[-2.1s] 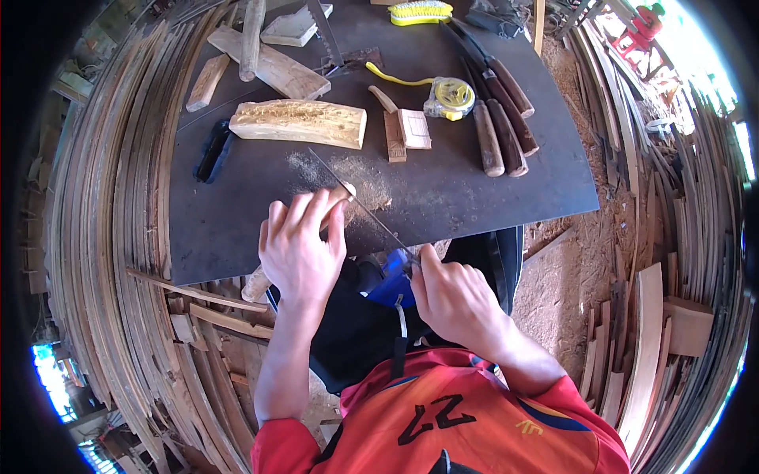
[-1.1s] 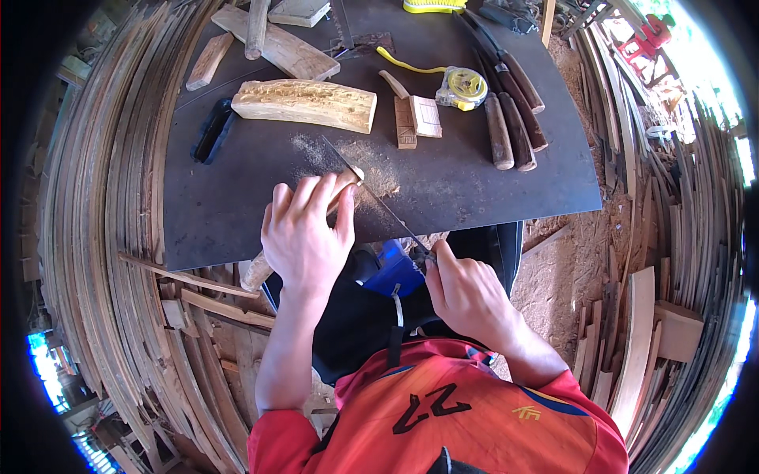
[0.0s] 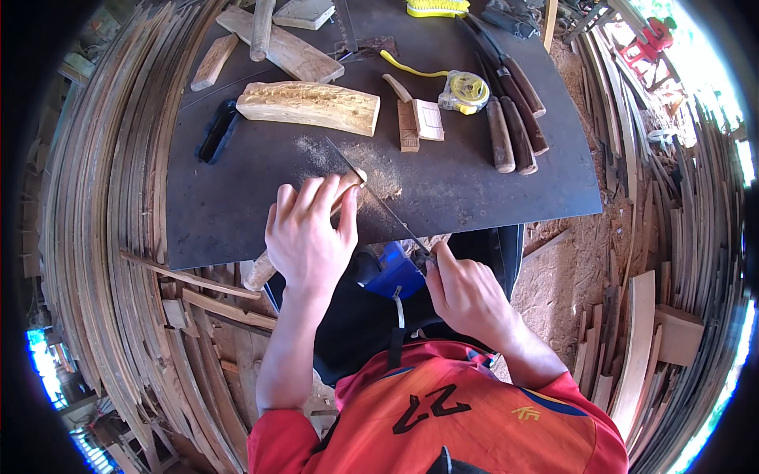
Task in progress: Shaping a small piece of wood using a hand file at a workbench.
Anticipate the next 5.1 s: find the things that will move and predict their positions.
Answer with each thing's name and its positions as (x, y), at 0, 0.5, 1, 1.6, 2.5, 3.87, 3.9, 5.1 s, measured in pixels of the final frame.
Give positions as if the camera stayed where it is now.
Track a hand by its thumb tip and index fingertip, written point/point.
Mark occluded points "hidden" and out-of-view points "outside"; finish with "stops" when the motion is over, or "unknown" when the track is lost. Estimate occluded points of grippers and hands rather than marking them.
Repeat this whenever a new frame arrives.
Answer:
long wooden workpiece with notched end: (313, 217) (313, 217) (314, 216) (313, 217) (318, 217) (268, 191) (267, 190) (292, 224)
long thin metal hand file: (388, 209) (388, 206) (379, 200) (369, 186) (395, 213) (376, 163) (377, 161) (354, 201)
left hand: (348, 191)/(334, 180) (349, 192)/(335, 181) (349, 188)/(335, 181) (348, 191)/(336, 179) (354, 194)/(342, 182) (293, 161)/(270, 149) (296, 163)/(262, 147) (322, 204)/(306, 188)
right hand: (426, 269)/(438, 256) (430, 268)/(441, 247) (417, 262)/(432, 256) (404, 245)/(421, 237) (427, 273)/(441, 260) (438, 232)/(449, 218) (435, 228)/(447, 212) (398, 258)/(412, 248)

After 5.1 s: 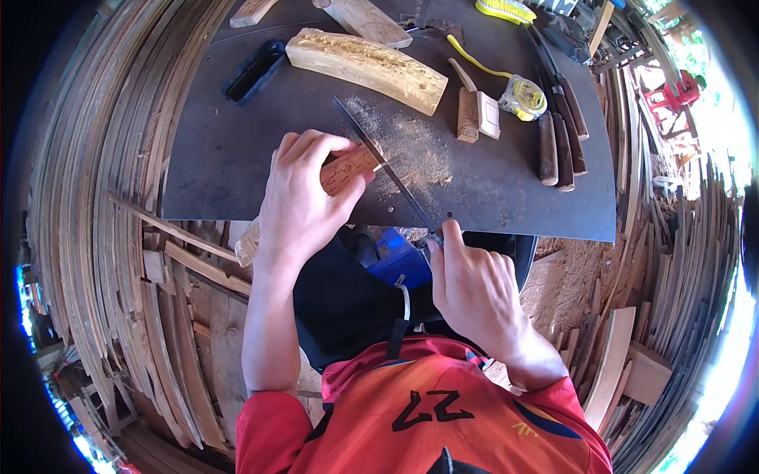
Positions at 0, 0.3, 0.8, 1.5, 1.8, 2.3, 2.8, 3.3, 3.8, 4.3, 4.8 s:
long thin metal hand file: (395, 178) (403, 178) (396, 174) (383, 169) (391, 171) (390, 171) (394, 172) (393, 169) (389, 167) (392, 166) (390, 161)
right hand: (431, 247)/(447, 240) (438, 251)/(452, 240) (433, 243)/(449, 229) (416, 234)/(433, 241) (420, 242)/(438, 234) (422, 241)/(439, 231) (426, 241)/(444, 237) (425, 237)/(444, 234) (418, 239)/(435, 236) (425, 233)/(443, 232) (423, 228)/(440, 220)

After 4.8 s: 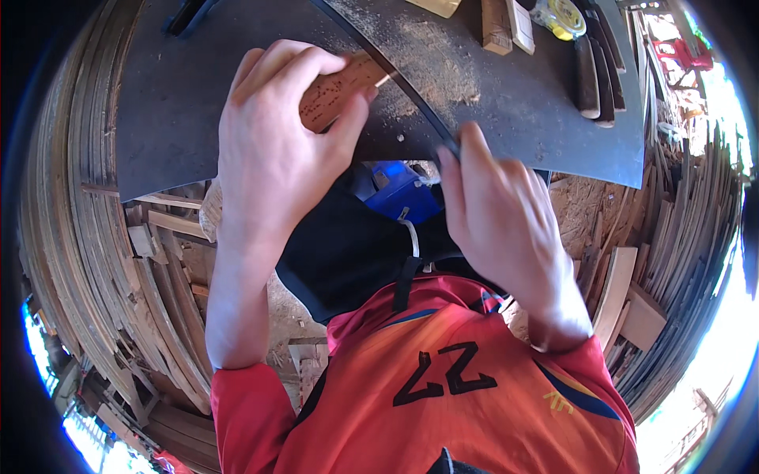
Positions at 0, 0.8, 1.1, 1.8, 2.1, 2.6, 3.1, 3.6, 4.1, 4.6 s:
long thin metal hand file: (395, 75) (405, 94) (397, 76) (418, 109) (401, 79) (402, 79) (405, 82) (407, 87) (387, 71) (390, 76)
right hand: (443, 160)/(462, 149) (453, 184)/(473, 174) (439, 162)/(462, 158) (462, 193)/(478, 190) (438, 155)/(461, 158) (440, 159)/(463, 160) (436, 158)/(464, 161) (431, 165)/(456, 161) (414, 153)/(431, 160) (430, 166)/(448, 173)

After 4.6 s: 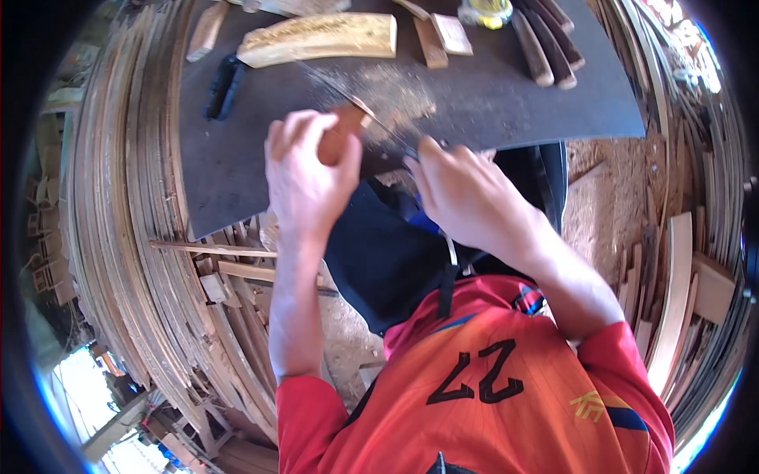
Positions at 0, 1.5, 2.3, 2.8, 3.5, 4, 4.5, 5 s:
long wooden workpiece with notched end: (323, 156) (315, 118) (296, 105) (271, 140) (294, 177) (260, 168) (272, 172) (281, 206)
long thin metal hand file: (370, 115) (385, 62) (377, 55) (328, 66) (318, 97) (293, 121) (290, 135) (288, 132)
left hand: (347, 135)/(334, 121) (338, 94)/(307, 73) (334, 72)/(303, 42) (303, 95)/(275, 71) (298, 115)/(325, 110) (281, 130)/(275, 146) (289, 146)/(285, 166) (288, 145)/(305, 165)
right hand: (421, 173)/(440, 176) (451, 135)/(464, 127) (456, 130)/(474, 125) (401, 123)/(424, 118) (414, 126)/(425, 103) (411, 165)/(427, 141) (393, 172)/(406, 143) (394, 163)/(402, 136)

